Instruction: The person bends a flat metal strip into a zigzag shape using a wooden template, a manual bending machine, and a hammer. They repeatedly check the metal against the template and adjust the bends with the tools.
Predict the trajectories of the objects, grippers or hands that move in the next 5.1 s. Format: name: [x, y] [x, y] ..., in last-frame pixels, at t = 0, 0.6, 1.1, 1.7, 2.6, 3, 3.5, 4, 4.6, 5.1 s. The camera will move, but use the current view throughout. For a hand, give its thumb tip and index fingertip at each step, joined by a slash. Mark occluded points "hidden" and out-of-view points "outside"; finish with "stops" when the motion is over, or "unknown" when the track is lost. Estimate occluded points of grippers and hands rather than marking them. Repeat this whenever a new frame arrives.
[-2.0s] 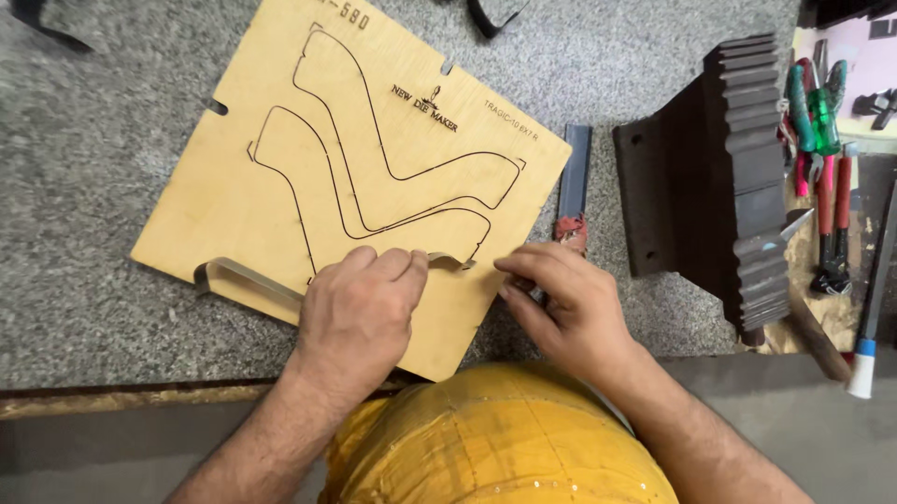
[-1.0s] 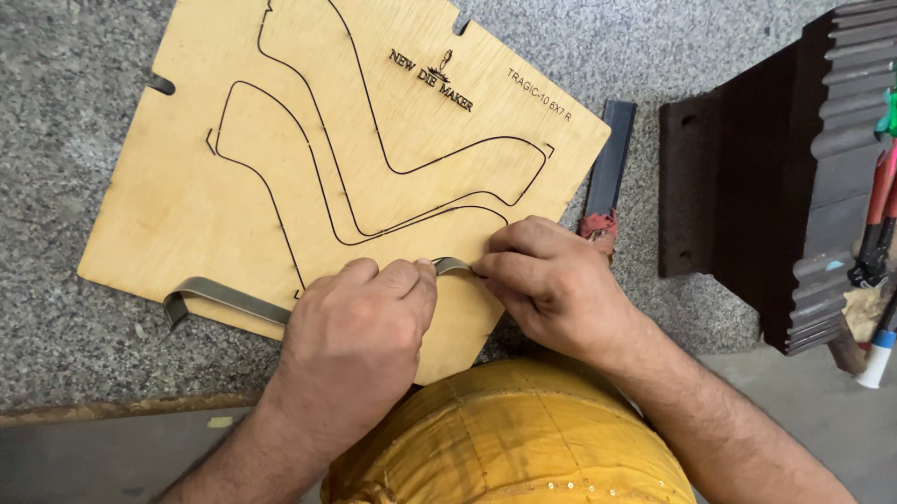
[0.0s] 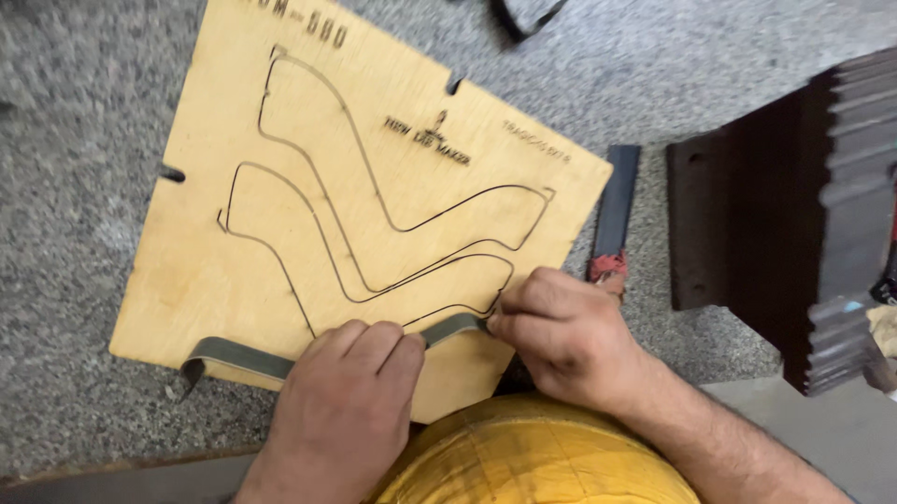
bent flat metal strip: [336, 367] [600, 340] outside outside outside outside outside outside outside [398, 373]
hammer with white-taped wooden handle: hidden outside [812, 270] outside outside outside outside outside [868, 222] outside
left hand: [410, 375]/[416, 341] [668, 358]/[668, 334] outside outside outside outside outside outside outside [459, 344]/[477, 312]
right hand: [511, 331]/[493, 322] outside [793, 318]/[819, 296] outside outside outside outside outside [840, 256]/[884, 230] outside

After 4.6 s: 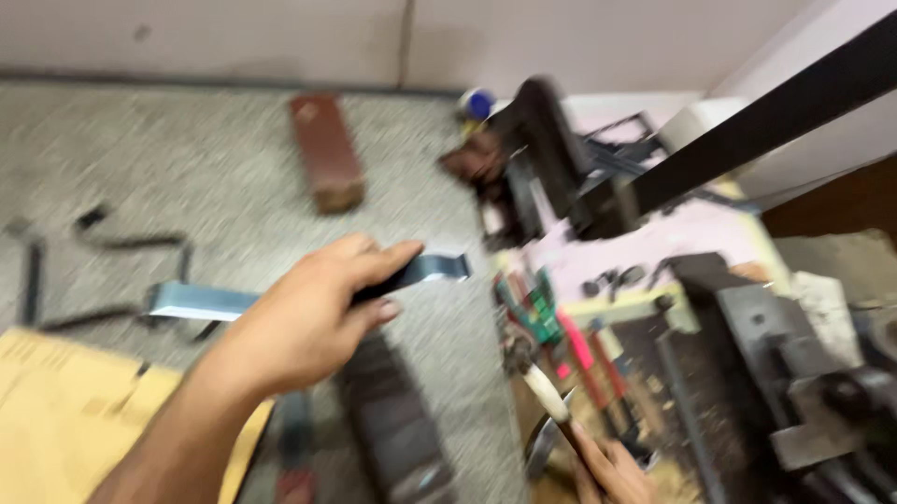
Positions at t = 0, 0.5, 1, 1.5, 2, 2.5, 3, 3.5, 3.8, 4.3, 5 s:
bent flat metal strip: [308, 298] outside outside outside outside outside outside [773, 439] [806, 314] [770, 321] [767, 328]
hammer with white-taped wooden handle: [563, 417] outside hidden hidden hidden hidden [510, 426] [510, 426] [510, 426] hidden hidden
left hand: [386, 314]/[408, 256] outside outside outside outside outside outside [722, 503]/[727, 484] [746, 327]/[736, 329] [735, 310]/[739, 315] [731, 307]/[737, 318]
right hand: [579, 453]/[581, 420] outside outside outside outside outside outside outside outside outside outside

